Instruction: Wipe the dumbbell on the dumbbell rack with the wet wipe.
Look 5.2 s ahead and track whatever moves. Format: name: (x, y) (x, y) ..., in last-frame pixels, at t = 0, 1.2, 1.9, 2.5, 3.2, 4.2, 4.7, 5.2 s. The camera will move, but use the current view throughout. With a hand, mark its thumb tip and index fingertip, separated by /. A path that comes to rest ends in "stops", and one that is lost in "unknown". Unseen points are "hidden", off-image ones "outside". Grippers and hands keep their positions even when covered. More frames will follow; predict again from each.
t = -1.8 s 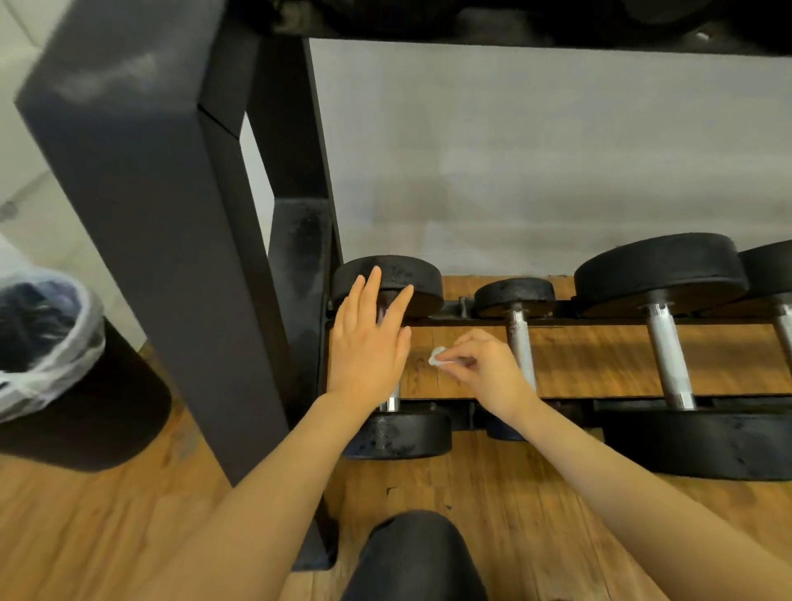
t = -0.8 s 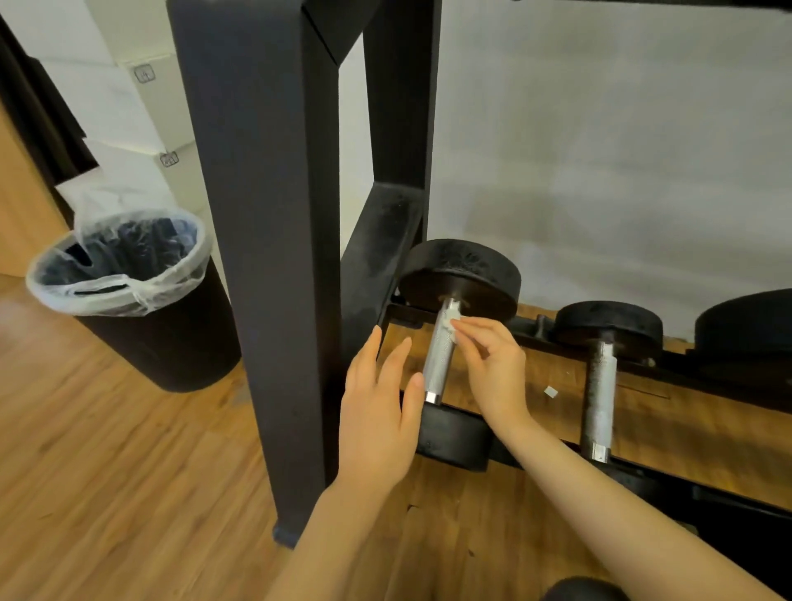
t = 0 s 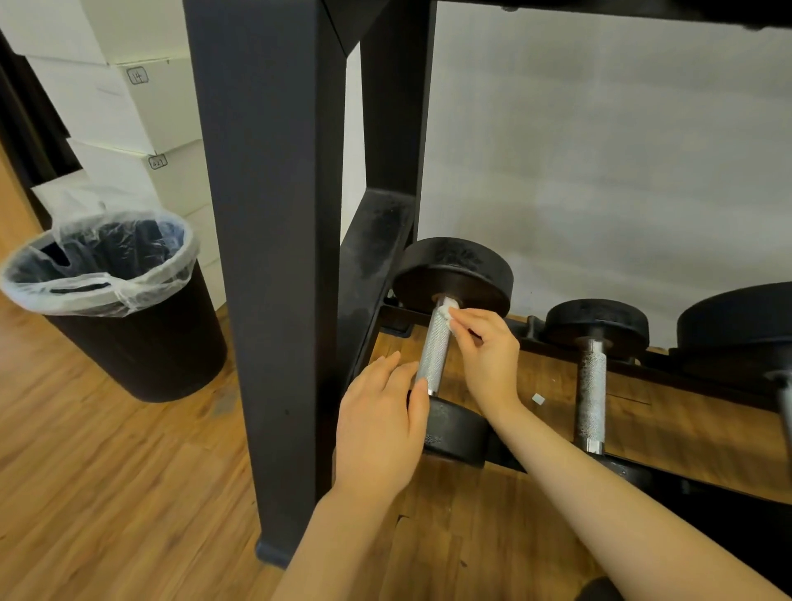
small white wet wipe: (447, 312) (440, 311) (434, 310) (429, 309) (426, 319) (426, 320) (422, 335) (416, 348)
left hand: (420, 375)/(416, 353) (423, 393)/(416, 367) (425, 408)/(409, 369) (426, 417)/(409, 371) (430, 420)/(417, 386) stops
right hand: (454, 324)/(454, 308) (446, 319)/(446, 307) (437, 317)/(435, 304) (430, 312)/(432, 302) (436, 327)/(428, 313) (431, 332)/(424, 310) (429, 338)/(416, 326) (425, 353)/(410, 338)

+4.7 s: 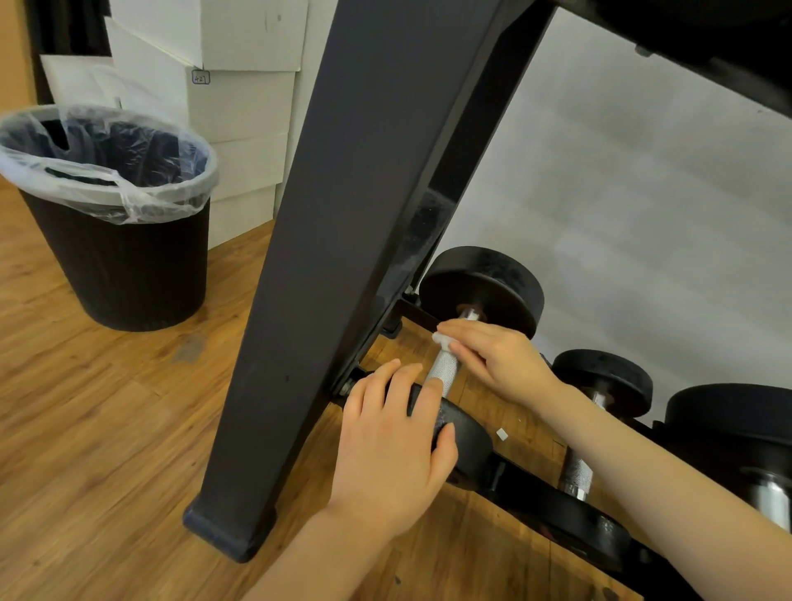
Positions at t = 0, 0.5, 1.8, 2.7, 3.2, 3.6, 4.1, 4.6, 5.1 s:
small white wet wipe: (442, 340) (435, 351) (457, 345) (450, 364) (444, 377) (433, 391) (438, 395) (437, 395) (445, 376)
left hand: (442, 424)/(432, 392) (443, 424)/(432, 391) (444, 426)/(435, 392) (445, 425)/(435, 389) (443, 422)/(436, 388) (442, 415)/(434, 371) (442, 411)/(429, 362) stops
right hand: (451, 345)/(436, 329) (445, 358)/(430, 339) (467, 361)/(460, 337) (460, 374)/(452, 353) (455, 387)/(442, 367) (445, 404)/(432, 397) (447, 406)/(436, 393) (447, 405)/(438, 393) (450, 386)/(439, 368)

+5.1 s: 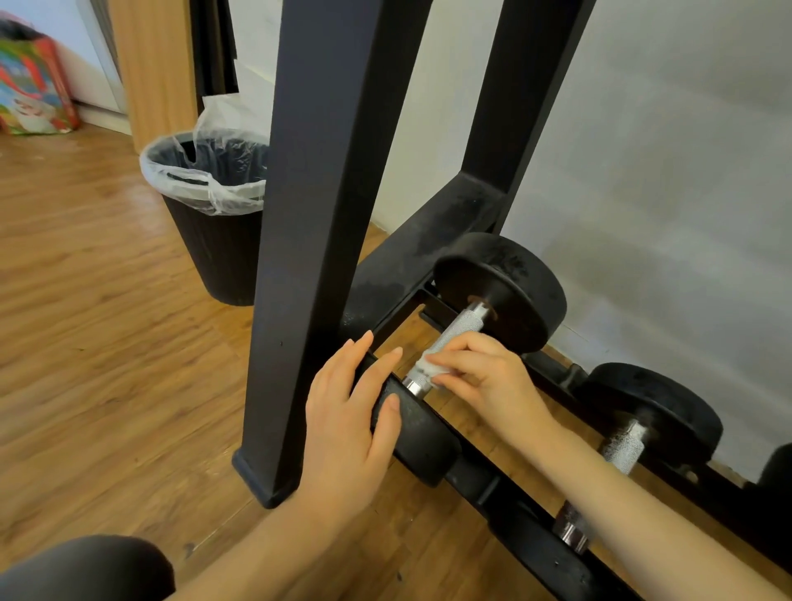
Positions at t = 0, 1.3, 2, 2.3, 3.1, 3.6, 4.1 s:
small white wet wipe: (431, 366) (418, 375) (417, 373) (418, 367) (423, 352) (431, 356) (454, 333)
left hand: (388, 390)/(395, 345) (389, 390)/(396, 345) (387, 391)/(395, 345) (387, 390)/(396, 348) (388, 393)/(394, 350) (388, 393)/(395, 349) (402, 341)/(411, 312)
right hand: (435, 377)/(425, 356) (422, 385)/(396, 361) (423, 381)/(397, 357) (429, 381)/(400, 362) (439, 365)/(423, 336) (443, 377)/(433, 341) (457, 365)/(453, 331)

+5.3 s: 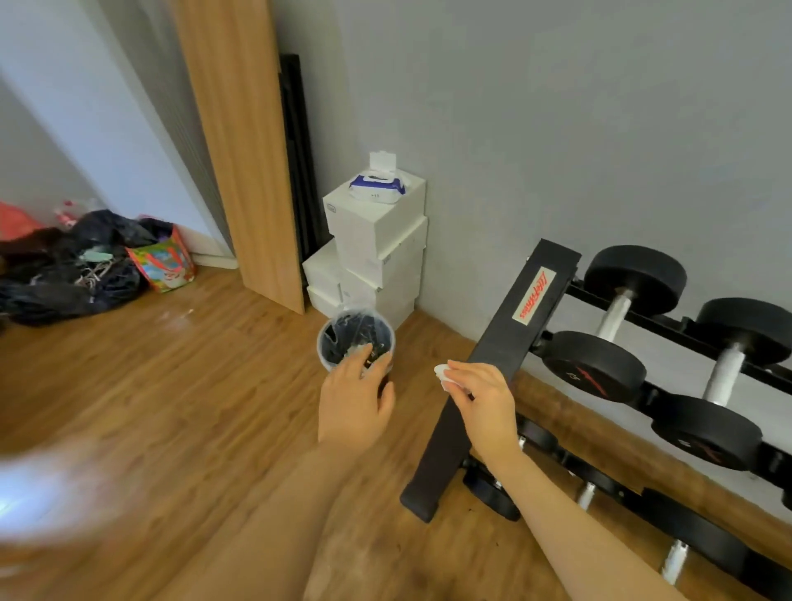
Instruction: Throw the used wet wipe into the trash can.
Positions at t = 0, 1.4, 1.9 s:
small white wet wipe: (443, 374) (356, 281) (346, 305)
left hand: (384, 385)/(383, 358) (332, 274)/(333, 264) (331, 279)/(332, 270)
right hand: (446, 387)/(445, 371) (356, 284)/(357, 280) (345, 310)/(356, 294)

